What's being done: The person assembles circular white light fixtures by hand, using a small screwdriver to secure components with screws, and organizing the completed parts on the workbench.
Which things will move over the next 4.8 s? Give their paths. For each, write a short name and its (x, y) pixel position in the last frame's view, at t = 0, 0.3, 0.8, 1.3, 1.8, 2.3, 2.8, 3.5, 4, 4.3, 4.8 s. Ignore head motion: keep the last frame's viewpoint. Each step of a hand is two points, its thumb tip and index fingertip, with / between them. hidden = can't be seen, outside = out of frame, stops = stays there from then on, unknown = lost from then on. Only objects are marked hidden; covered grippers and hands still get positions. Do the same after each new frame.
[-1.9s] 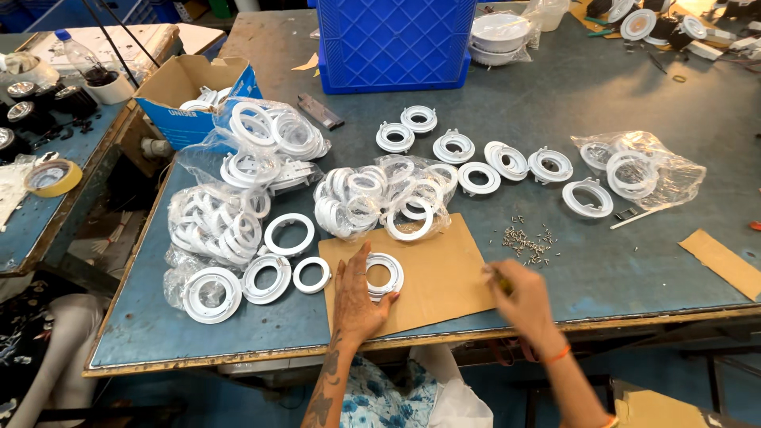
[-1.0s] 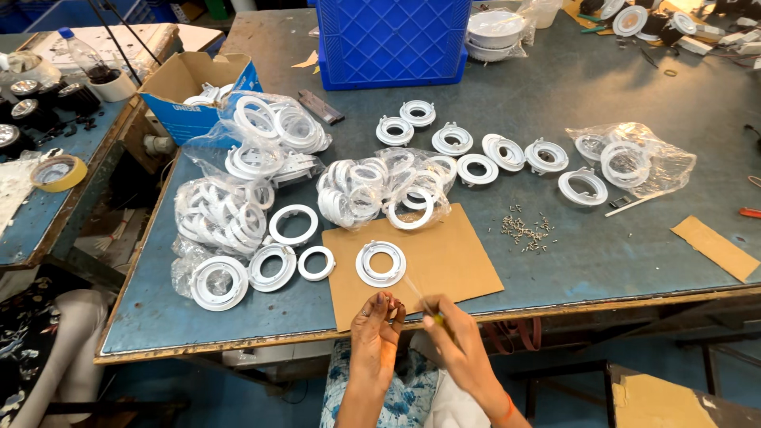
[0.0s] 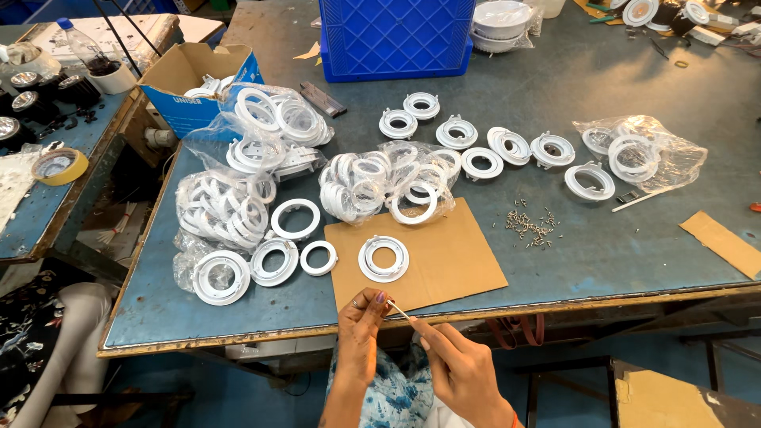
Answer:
yellow-handled screwdriver: (415, 322) (415, 322) (438, 319) (427, 299) (424, 300) (424, 300) (423, 304) (427, 313) stops
left hand: (381, 296)/(386, 300) (386, 296)/(389, 304) (395, 286)/(381, 271) (395, 282)/(384, 242) (393, 284)/(392, 265) (393, 283)/(392, 268) (393, 285)/(393, 271) (395, 287)/(395, 275) stops
right hand: (429, 343)/(416, 315) (433, 344)/(417, 317) (434, 328)/(431, 307) (437, 324)/(426, 296) (432, 320)/(421, 295) (431, 321)/(421, 295) (428, 320)/(420, 297) (426, 320)/(427, 316) (424, 316)/(433, 304) (434, 310)/(435, 301) (435, 315)/(434, 294)

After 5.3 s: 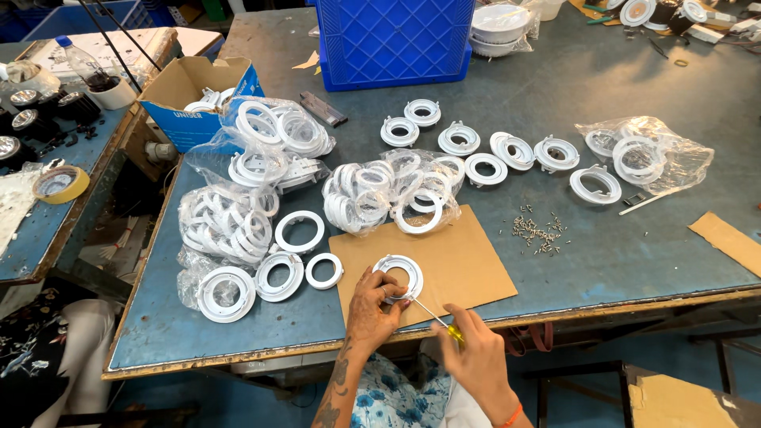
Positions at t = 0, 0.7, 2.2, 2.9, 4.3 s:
yellow-handled screwdriver: (445, 325) (438, 340) (438, 333) (443, 335) (443, 329)
right hand: (439, 328)/(448, 310) (445, 335)/(436, 343) (440, 344)/(442, 336) (448, 340)/(449, 335) (450, 330)/(451, 327)

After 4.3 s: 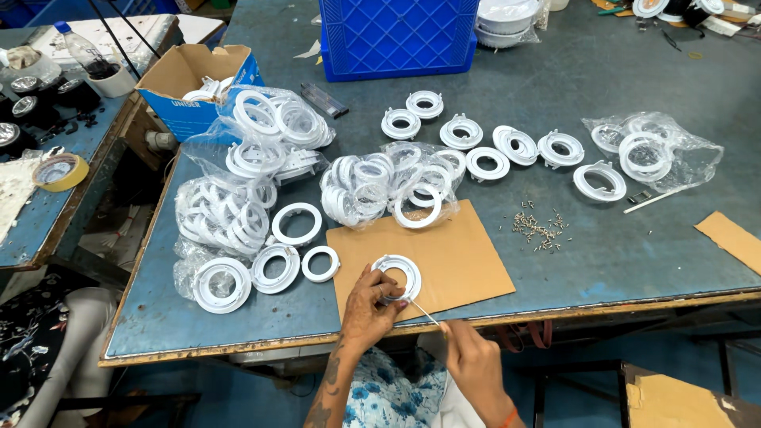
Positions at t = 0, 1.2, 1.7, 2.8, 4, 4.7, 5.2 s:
white circular light fixture ring: (396, 277) (393, 276) (390, 275) (394, 247) stops
yellow-handled screwdriver: (440, 326) (429, 322) (431, 322) (437, 290) stops
left hand: (402, 303)/(404, 292) (401, 301)/(403, 290) (399, 299)/(399, 288) (406, 268)/(404, 257) (403, 271)/(402, 259) stops
right hand: (447, 327)/(448, 324) (440, 340)/(426, 320) (440, 339)/(432, 316) (439, 299)/(438, 281) (439, 287)/(432, 283) (432, 285)/(429, 282) (439, 284)/(426, 280)

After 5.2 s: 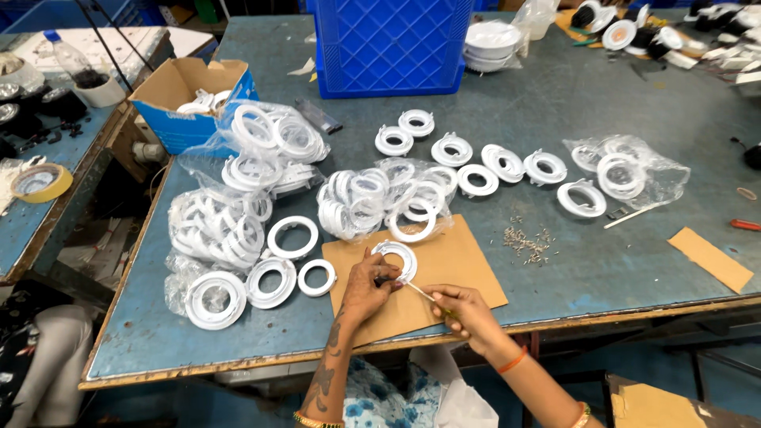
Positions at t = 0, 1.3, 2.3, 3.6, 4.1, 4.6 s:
white circular light fixture ring: (394, 262) (394, 265) (385, 295) (406, 286) stops
yellow-handled screwdriver: (436, 303) (433, 301) (461, 270) (468, 279) (442, 332) (438, 333)
left hand: (399, 285)/(400, 274) (398, 287)/(397, 277) (382, 270)/(359, 231) (411, 311)/(411, 297) stops
right hand: (436, 295)/(423, 292) (428, 307)/(420, 296) (456, 273)/(456, 257) (467, 285)/(465, 264) (453, 356)/(444, 326) (453, 359)/(441, 327)

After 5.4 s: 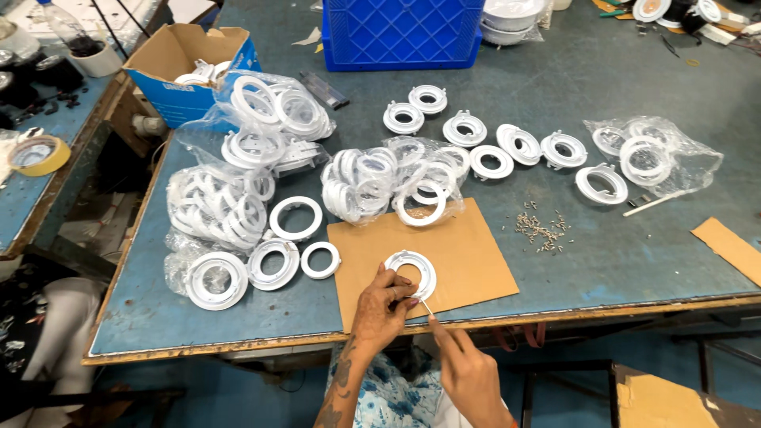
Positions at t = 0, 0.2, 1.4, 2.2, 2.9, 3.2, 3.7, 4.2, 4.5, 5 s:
white circular light fixture ring: (409, 276) (407, 276) (406, 276) (411, 259) (428, 252) (429, 251) (430, 251) (411, 247) (387, 229) (389, 232)
yellow-handled screwdriver: (436, 322) (438, 322) (444, 333) (445, 253) (456, 244) (458, 243) (457, 243) (453, 246) (440, 262) (433, 262)
left hand: (411, 300)/(418, 287) (410, 300)/(417, 287) (410, 298)/(416, 285) (387, 268)/(391, 264) (405, 258)/(407, 246) (402, 260)/(407, 250) (402, 259)/(405, 249) (393, 254)/(397, 243) (375, 244)/(373, 229) (374, 247)/(377, 234)
right hand: (444, 347)/(433, 316) (446, 335)/(440, 310) (434, 340)/(433, 311) (434, 258)/(438, 241) (439, 247)/(440, 234) (440, 247)/(443, 233) (441, 248)/(443, 234) (442, 245)/(445, 229) (438, 260)/(430, 245) (432, 268)/(430, 252)

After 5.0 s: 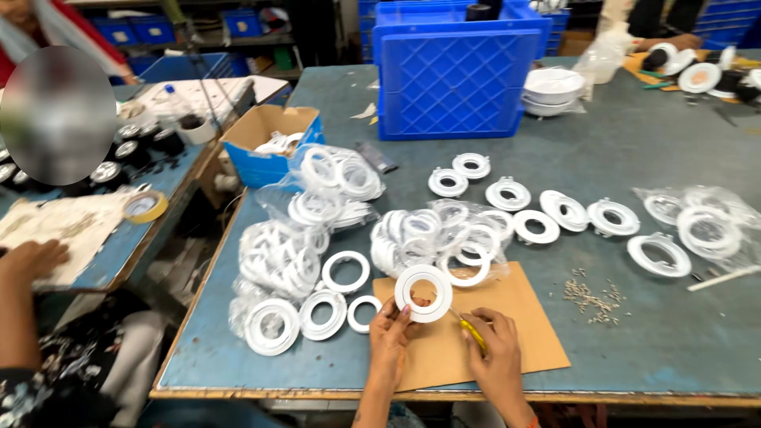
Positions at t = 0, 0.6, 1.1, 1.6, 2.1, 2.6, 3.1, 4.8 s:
white circular light fixture ring: (423, 292) (441, 309) (444, 312) (440, 320) (448, 321) (438, 316) (446, 326) (569, 159)
left hand: (408, 307)/(412, 294) (416, 312)/(425, 299) (423, 310)/(432, 308) (447, 317)/(431, 315) (424, 304)/(437, 325) (410, 301)/(430, 311) (422, 302)/(437, 320) (414, 316)/(423, 318)
right hand: (466, 333)/(464, 316) (469, 331)/(471, 314) (468, 330)/(469, 313) (464, 333)/(468, 319) (470, 330)/(473, 319) (514, 308)/(491, 304) (473, 326)/(457, 328) (563, 174)/(566, 166)

